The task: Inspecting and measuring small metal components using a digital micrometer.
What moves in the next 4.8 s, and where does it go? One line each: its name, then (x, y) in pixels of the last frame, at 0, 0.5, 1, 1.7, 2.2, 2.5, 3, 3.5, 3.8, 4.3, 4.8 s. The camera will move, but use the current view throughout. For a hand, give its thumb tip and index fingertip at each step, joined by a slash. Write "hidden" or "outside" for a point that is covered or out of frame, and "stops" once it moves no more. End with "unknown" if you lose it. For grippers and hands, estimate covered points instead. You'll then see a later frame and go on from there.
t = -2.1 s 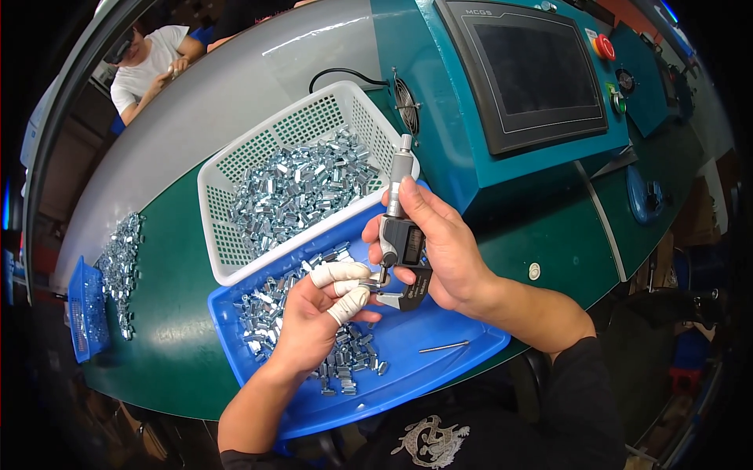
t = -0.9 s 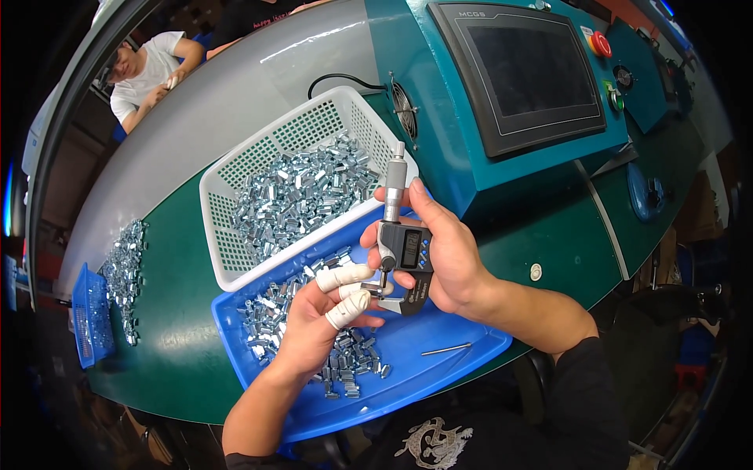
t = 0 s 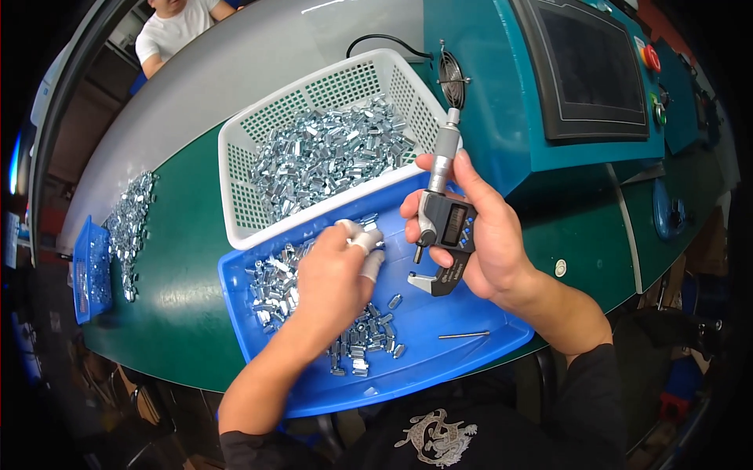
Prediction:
small silver metal part: hidden hidden (392, 254) (404, 268) (406, 268) (401, 268) hidden hidden hidden hidden hidden
left hand: (375, 254)/(374, 236) (368, 265)/(374, 245) (389, 264)/(393, 242) (396, 276)/(404, 259) (396, 275)/(403, 256) (395, 274)/(399, 256) (338, 227)/(328, 201) (375, 266)/(375, 259) (393, 264)/(396, 245) (388, 266)/(393, 249) (392, 270)/(397, 251)

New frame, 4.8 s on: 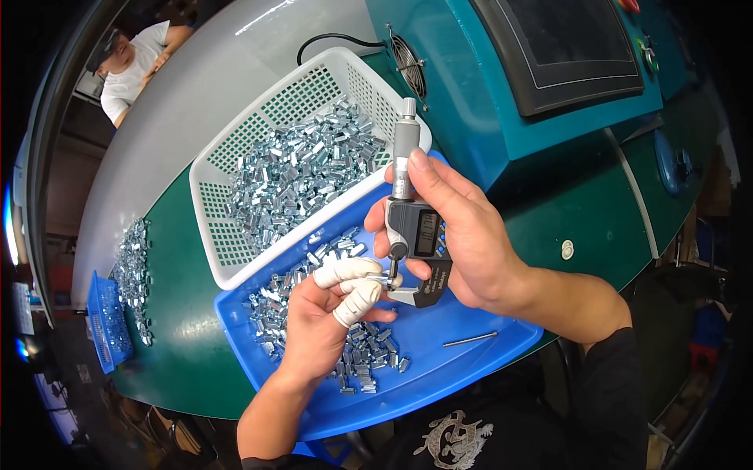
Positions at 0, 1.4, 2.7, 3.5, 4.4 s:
left hand: (374, 289)/(377, 267) (354, 262)/(352, 247) (375, 280)/(379, 258) (379, 280)/(381, 259) (353, 262)/(353, 239)

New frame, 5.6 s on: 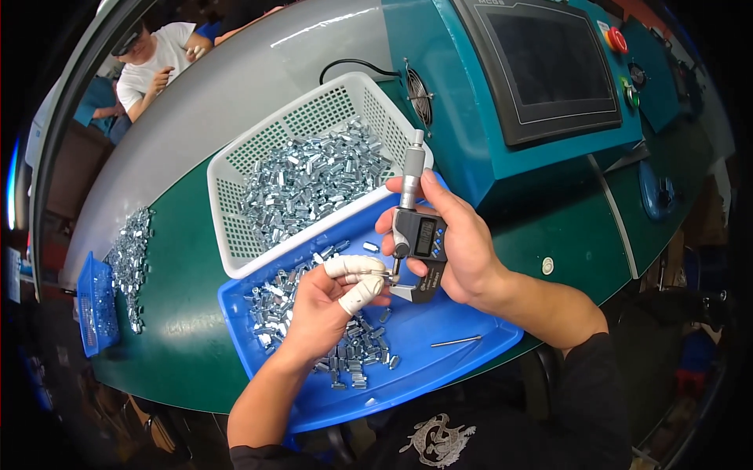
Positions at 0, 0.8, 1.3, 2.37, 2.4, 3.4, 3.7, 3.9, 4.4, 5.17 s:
digital micrometer: (415, 233) (415, 233) (414, 234) (438, 223) (440, 220) (419, 229) (415, 234) (413, 234) (414, 225) (443, 209)
left hand: (378, 281)/(381, 267) (377, 285)/(382, 264) (384, 282)/(390, 270) (400, 260)/(394, 248) (399, 257)/(395, 245) (376, 277)/(385, 262) (377, 285)/(383, 267) unknown
right hand: (436, 170)/(390, 186) (428, 173)/(398, 195) (432, 173)/(401, 195) (442, 166)/(411, 175) (443, 166)/(412, 173) (439, 163)/(396, 172) (431, 169)/(392, 185) (428, 171)/(394, 188) (421, 168)/(398, 183) (445, 150)/(417, 154)

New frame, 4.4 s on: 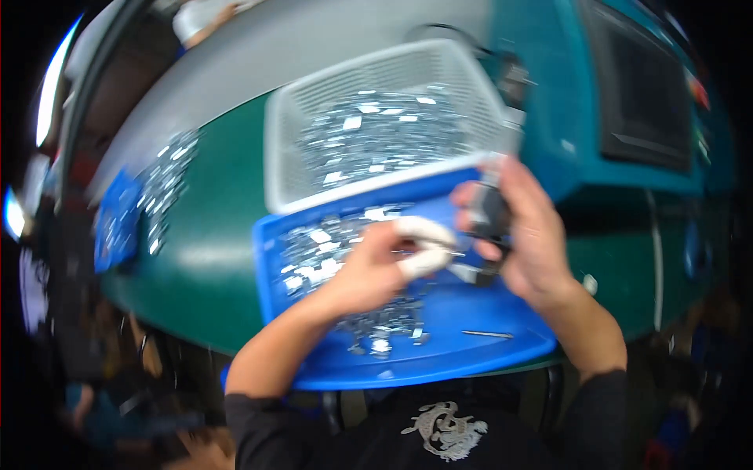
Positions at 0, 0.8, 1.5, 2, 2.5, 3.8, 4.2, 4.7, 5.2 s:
digital micrometer: (489, 211) (516, 203) (513, 217) (489, 218) (492, 220) (513, 217) (497, 224) (492, 225) (491, 223)
small silver metal part: hidden hidden hidden (432, 236) (448, 255) (472, 254) hidden hidden hidden
small silver metal part: hidden hidden hidden hidden hidden hidden hidden (432, 247) (445, 257)
left hand: (445, 258)/(451, 244) (421, 240)/(414, 227) (428, 230)/(421, 221) (432, 244)/(427, 233) (442, 265)/(449, 245) (470, 268)/(472, 254) (371, 189)/(353, 154) (426, 262)/(423, 249) (437, 260)/(442, 245)
right hand: (513, 156)/(483, 163) (538, 145)/(504, 140) (530, 159)/(500, 156) (514, 163)/(480, 167) (528, 158)/(479, 160) (531, 164)/(499, 167) (522, 168)/(482, 175) (517, 169)/(478, 177) (528, 166)/(481, 170)

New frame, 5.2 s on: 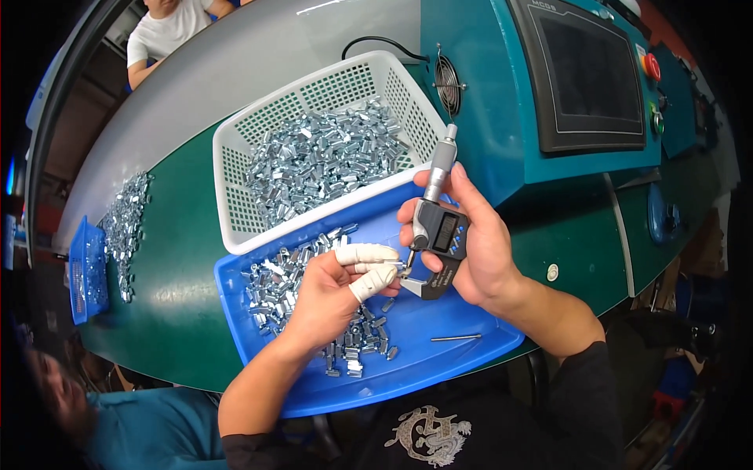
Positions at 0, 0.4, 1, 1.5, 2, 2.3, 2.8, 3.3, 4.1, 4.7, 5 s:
digital micrometer: (438, 227) (434, 230) (436, 235) (443, 216) (462, 212) (467, 207) (456, 219) (452, 220) (458, 223) (453, 215) (452, 188)
thin metal rod: (456, 337) (456, 337) (456, 337) (456, 337) (446, 337) (177, 287) (200, 278) (231, 284) (111, 296) stops
left hand: (390, 271)/(394, 255) (391, 275)/(396, 260) (391, 280)/(393, 263) (339, 254)/(327, 225) (430, 332)/(430, 325) (201, 320)/(201, 310) (203, 303)/(201, 302) (226, 310)/(219, 309) (368, 305)/(364, 291) (381, 268)/(374, 262) (381, 242)/(372, 232)
right hand: (467, 166)/(421, 177) (458, 168)/(417, 181) (456, 169)/(418, 189) (468, 157)/(423, 164) (483, 157)/(440, 161) (487, 146)/(441, 150) (477, 159)/(435, 165) (466, 161)/(429, 169) (466, 165)/(429, 174) (469, 153)/(431, 164) (469, 108)/(414, 121)

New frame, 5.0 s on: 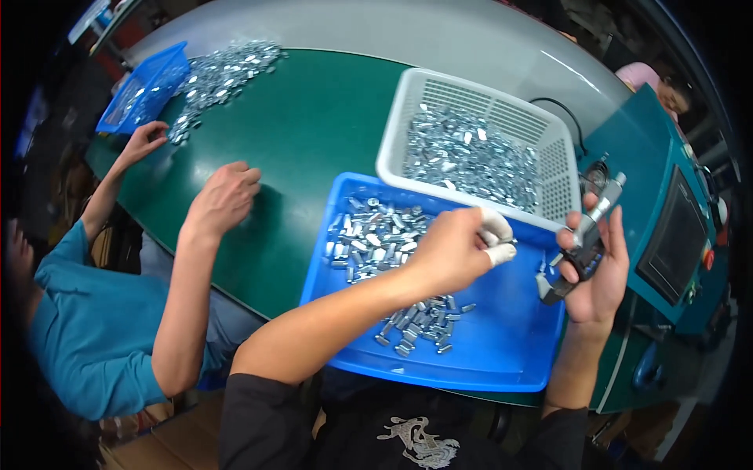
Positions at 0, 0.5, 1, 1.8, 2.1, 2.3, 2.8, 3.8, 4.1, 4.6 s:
digital micrometer: (582, 249) (561, 245) (555, 248) (558, 248) (556, 247) (551, 249) (562, 248) (563, 249) (567, 253) (560, 247)
small silver metal part: (512, 242) (512, 254) (513, 267) (512, 268) (509, 266) (509, 270) hidden hidden hidden hidden
left hand: (507, 254)/(501, 243) (511, 263)/(514, 245) (510, 273)/(515, 255) (506, 274)/(513, 256) (504, 269)/(508, 254) (507, 271)/(509, 261) (486, 218)/(477, 185) (464, 301)/(463, 296) (507, 281)/(497, 266) (505, 265)/(511, 246)
right hand: (620, 211)/(590, 195) (600, 208)/(564, 192) (593, 211)/(555, 194) (594, 209)/(564, 208) (593, 207)/(560, 204) (589, 210)/(557, 204) (590, 212)/(565, 202) (591, 209)/(567, 200) (597, 212)/(569, 203) (597, 214)/(566, 202)

